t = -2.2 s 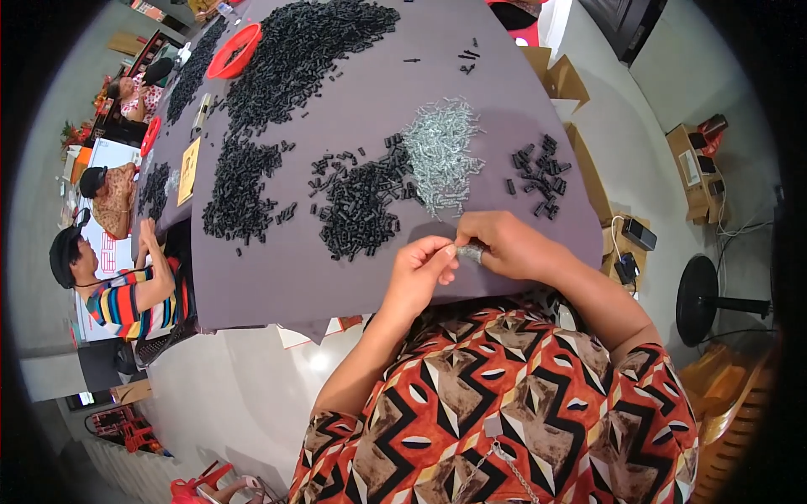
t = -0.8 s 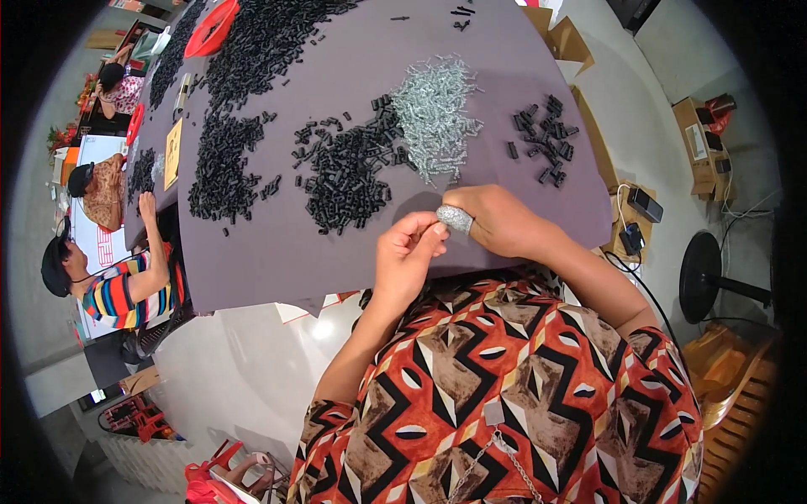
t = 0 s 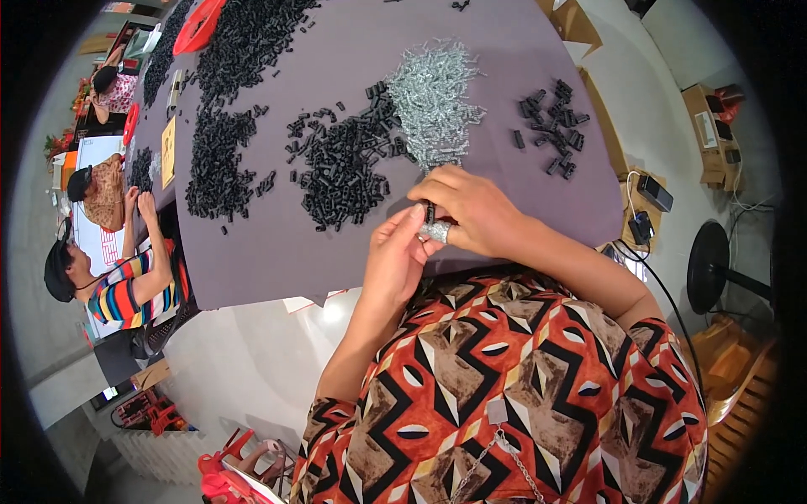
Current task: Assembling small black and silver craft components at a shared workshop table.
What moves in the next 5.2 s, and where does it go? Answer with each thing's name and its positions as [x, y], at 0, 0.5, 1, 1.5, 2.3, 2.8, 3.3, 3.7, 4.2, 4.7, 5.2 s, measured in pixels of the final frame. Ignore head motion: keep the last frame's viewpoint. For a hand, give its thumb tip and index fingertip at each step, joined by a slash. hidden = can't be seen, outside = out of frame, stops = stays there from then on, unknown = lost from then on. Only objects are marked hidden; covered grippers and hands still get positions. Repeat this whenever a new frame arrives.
left hand: [415, 212]/[432, 205] [417, 213]/[436, 205] [419, 209]/[439, 200] [420, 211]/[441, 203] [417, 205]/[431, 200] [394, 215]/[413, 210] [377, 187]/[371, 176] [381, 199]/[382, 189] [389, 164]/[386, 149] [390, 177]/[386, 169] [398, 176]/[394, 168]
right hand: [440, 225]/[416, 193] [437, 230]/[412, 203] [442, 223]/[418, 198] [440, 229]/[419, 202] [442, 219]/[415, 198] [497, 162]/[498, 135] [519, 157]/[518, 131] [494, 184]/[477, 163] [476, 186]/[463, 171] [481, 188]/[464, 173] [484, 183]/[467, 171]

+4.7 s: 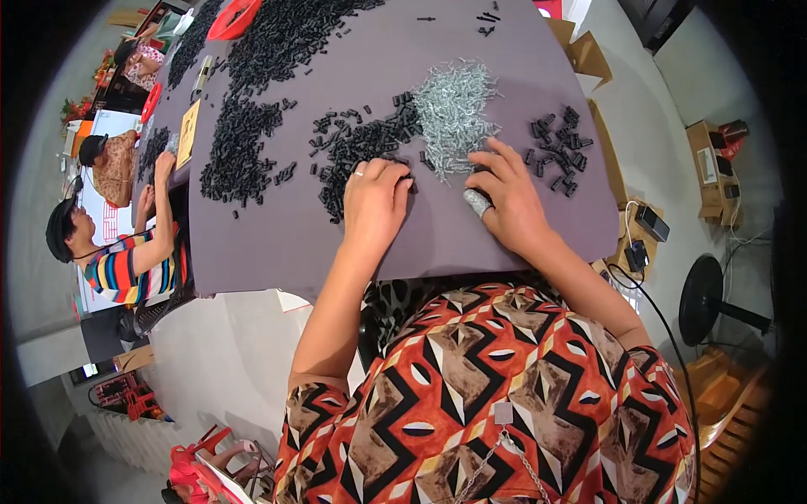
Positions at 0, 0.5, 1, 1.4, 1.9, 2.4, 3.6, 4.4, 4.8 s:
small black plastic tube: [414, 188] [417, 188] [425, 200] [445, 218] [450, 228] [448, 250] [449, 217] [451, 209] [452, 205]
left hand: [405, 182]/[403, 173] [413, 182]/[410, 173] [423, 207]/[425, 197] [444, 225]/[447, 213] [449, 235]/[451, 225] [449, 256]/[455, 246] [444, 223]/[448, 216] [449, 224]/[455, 223] [442, 212]/[446, 207]
right hand: [489, 200]/[475, 184] [492, 196]/[478, 182] [489, 200]/[477, 187] [469, 227]/[464, 213] [466, 232]/[468, 223] [462, 255]/[459, 237] [463, 223]/[455, 216] [476, 227]/[457, 214] [470, 211]/[459, 191]

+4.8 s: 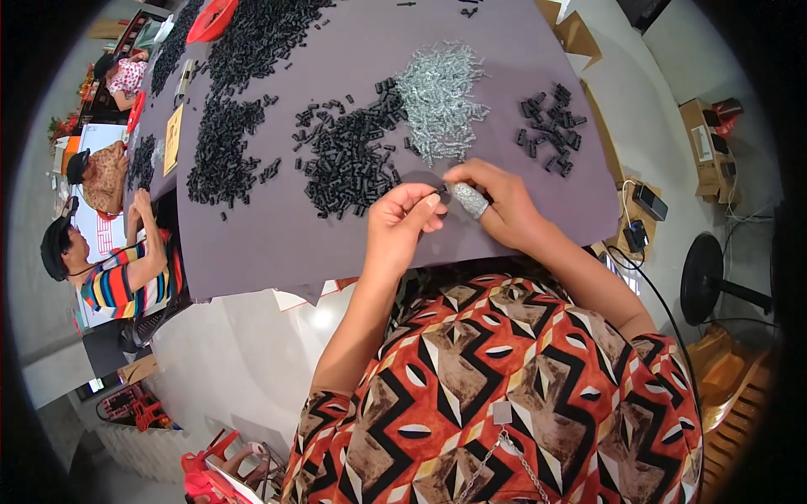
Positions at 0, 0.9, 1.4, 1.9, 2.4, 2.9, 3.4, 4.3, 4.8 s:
small black plastic tube: [443, 190] [440, 214] [456, 230] [452, 219] [449, 211] [452, 210] [456, 209] hidden hidden
left hand: [433, 198]/[437, 193] [431, 218]/[437, 210] [437, 226]/[460, 225] [442, 216]/[459, 217] [437, 203]/[454, 202] [442, 198]/[453, 197] [432, 200]/[455, 200] [380, 210]/[367, 206] [378, 217]/[372, 214]
right hand: [462, 196]/[449, 175] [453, 240]/[440, 193] [458, 245]/[449, 218] [449, 230]/[447, 207] [448, 221]/[443, 201] [450, 218]/[441, 200] [452, 225]/[444, 201] [493, 165]/[492, 143] [463, 194]/[456, 184]

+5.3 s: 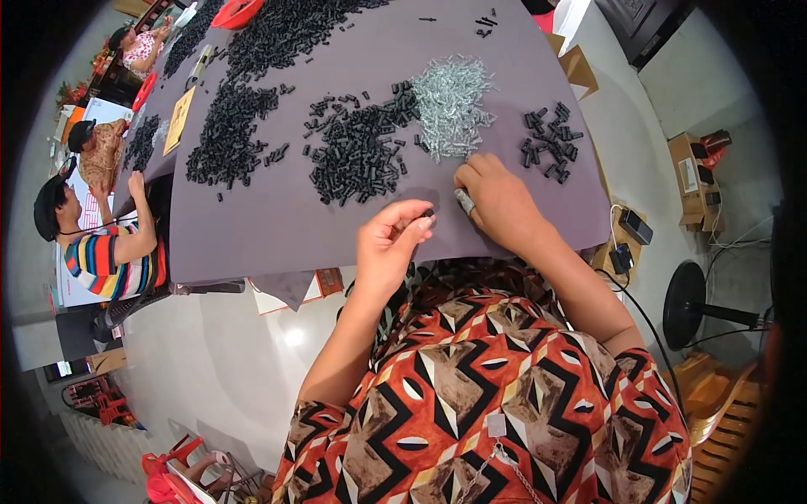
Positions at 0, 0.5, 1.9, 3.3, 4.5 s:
small black plastic tube: [429, 214] [441, 214] [442, 219] [392, 200] [446, 185]
left hand: [423, 218]/[426, 208] [440, 221]/[439, 210] [439, 226]/[440, 217] [388, 205]/[395, 198] [436, 191]/[441, 186]
right hand: [471, 196]/[466, 185] [462, 217]/[452, 210] [455, 222]/[450, 212] [424, 169]/[417, 158] [456, 189]/[452, 182]

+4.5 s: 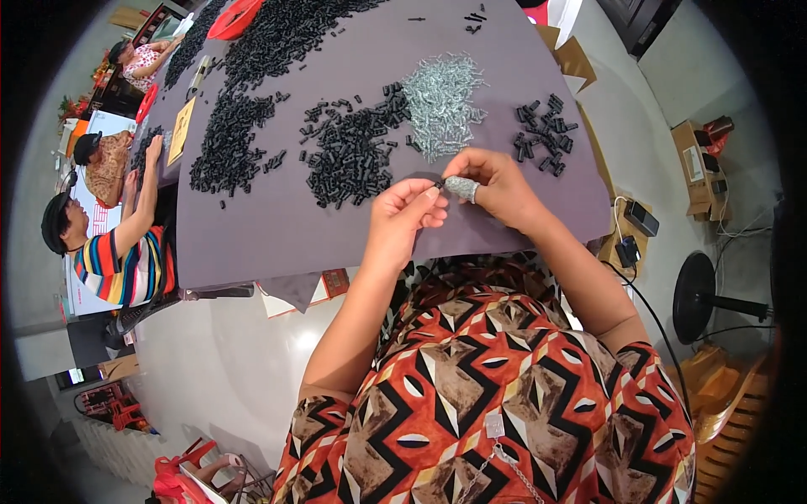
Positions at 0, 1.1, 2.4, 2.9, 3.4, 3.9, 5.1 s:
left hand: [431, 191]/[437, 185] [437, 187]/[444, 193] [432, 186]/[440, 187] [444, 191]/[448, 187] [437, 190]/[449, 190] [444, 193]/[451, 191] [399, 158]/[398, 152]
right hand: [451, 188]/[447, 181] [456, 195]/[449, 187] [451, 195]/[440, 177] [449, 204]/[442, 168] [444, 208]/[442, 179] [446, 207]/[446, 181] [505, 150]/[507, 131]

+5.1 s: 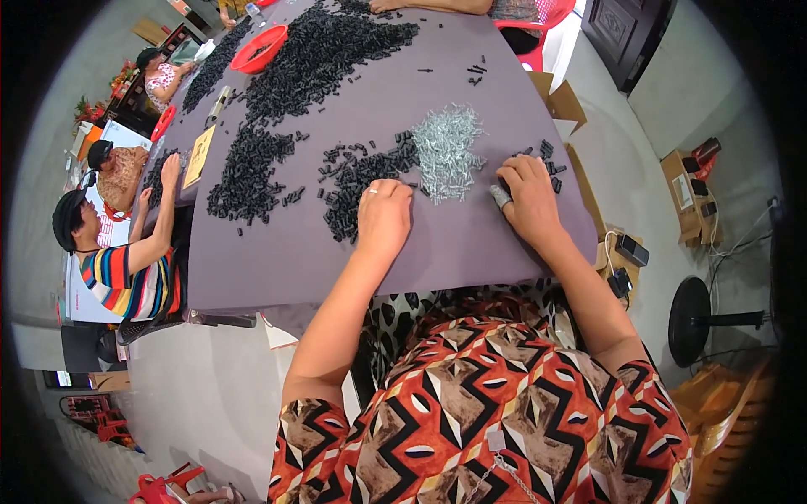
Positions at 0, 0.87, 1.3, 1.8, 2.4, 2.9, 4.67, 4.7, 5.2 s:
small black plastic tube: hidden hidden hidden hidden hidden hidden [387, 188] [395, 192] [437, 215]
left hand: [407, 199]/[407, 193] [393, 221]/[391, 209] [390, 222]/[389, 208] [389, 219]/[388, 213] [400, 226]/[399, 221] [392, 199]/[389, 193] [387, 194]/[382, 187] [395, 199]/[391, 193] [436, 220]/[432, 213]
right hand: [502, 192]/[503, 174] [460, 224]/[448, 210] [465, 215]/[459, 204] [459, 218]/[457, 209] [466, 221]/[458, 211] [462, 220]/[458, 209] [463, 218]/[457, 207] [463, 217]/[457, 206] [459, 222]/[452, 211]

